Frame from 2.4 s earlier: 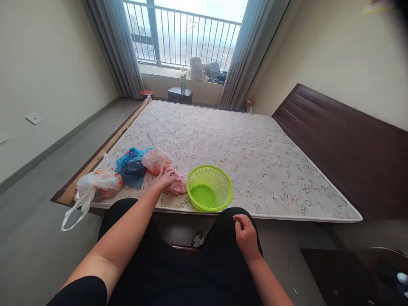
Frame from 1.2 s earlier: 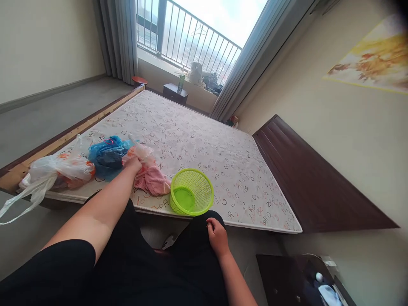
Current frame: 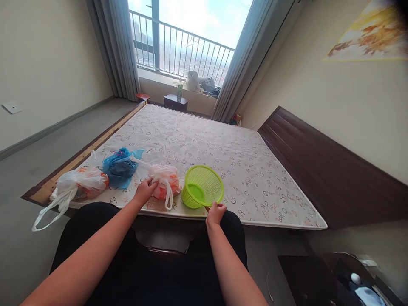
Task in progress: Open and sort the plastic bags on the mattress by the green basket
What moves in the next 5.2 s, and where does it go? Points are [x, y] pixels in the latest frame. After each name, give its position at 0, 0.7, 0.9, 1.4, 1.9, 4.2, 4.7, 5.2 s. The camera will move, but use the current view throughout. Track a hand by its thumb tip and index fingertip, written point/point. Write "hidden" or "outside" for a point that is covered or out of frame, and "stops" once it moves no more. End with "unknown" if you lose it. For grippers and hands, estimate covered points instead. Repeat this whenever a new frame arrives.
white plastic bag with orange print: [163, 181] [162, 198] [161, 203] [161, 196] [163, 196] [152, 198] [147, 191] [147, 200]
green plastic basket: [203, 187] [209, 180] stops
left hand: [158, 182]/[157, 180] [159, 194]/[161, 197] [158, 194]/[164, 193] [152, 178]/[151, 179] [157, 185]/[162, 177] unknown
right hand: [214, 201]/[218, 204] [168, 198]/[167, 191] [168, 199]/[166, 192] [177, 191]/[173, 185] [177, 195]/[173, 190] [171, 189]/[178, 179] [167, 197]/[169, 194] [172, 191]/[170, 189]

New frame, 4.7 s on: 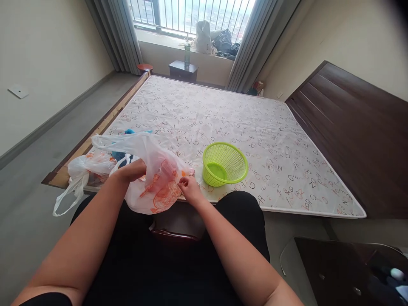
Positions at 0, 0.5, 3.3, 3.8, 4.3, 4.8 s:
white plastic bag with orange print: [155, 178] [154, 187] [175, 165] [191, 158] stops
white plastic bag with orange print: [89, 167] [89, 167] [97, 170] [164, 198] [181, 194] [168, 179]
red cloth: hidden [137, 160] [150, 153] stops
left hand: [157, 168]/[158, 165] [142, 158]/[139, 150] [103, 165]/[95, 165] [158, 182]/[155, 187] [175, 189]/[174, 179] [139, 161]/[137, 166]
right hand: [177, 184]/[179, 181] [183, 177]/[180, 175] [187, 176]/[188, 169] [164, 192]/[162, 178] [187, 178]/[186, 177] [200, 168]/[196, 171]

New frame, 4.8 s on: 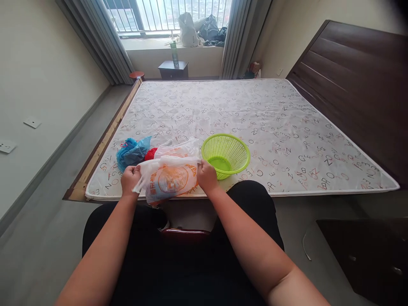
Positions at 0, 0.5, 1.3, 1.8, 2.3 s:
white plastic bag with orange print: [169, 179] [176, 173] [192, 190] [183, 185] [186, 185]
left hand: [140, 167]/[140, 171] [141, 167]/[149, 165] [178, 182]/[180, 182] [153, 167]/[152, 167] [172, 174]/[175, 172]
right hand: [199, 164]/[196, 168] [203, 160]/[199, 159] [180, 183]/[176, 179] [193, 167]/[196, 168] [192, 166]/[195, 169]

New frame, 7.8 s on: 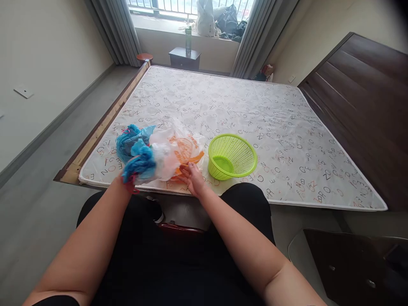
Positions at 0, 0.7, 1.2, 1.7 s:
white plastic bag with orange print: [175, 157] [185, 157] [186, 164] [185, 164]
blue cloth: hidden [171, 171] [183, 162] [180, 156]
right hand: [187, 162]/[185, 163] [187, 176]/[186, 162] [185, 181]/[187, 169] [183, 180]/[186, 172]

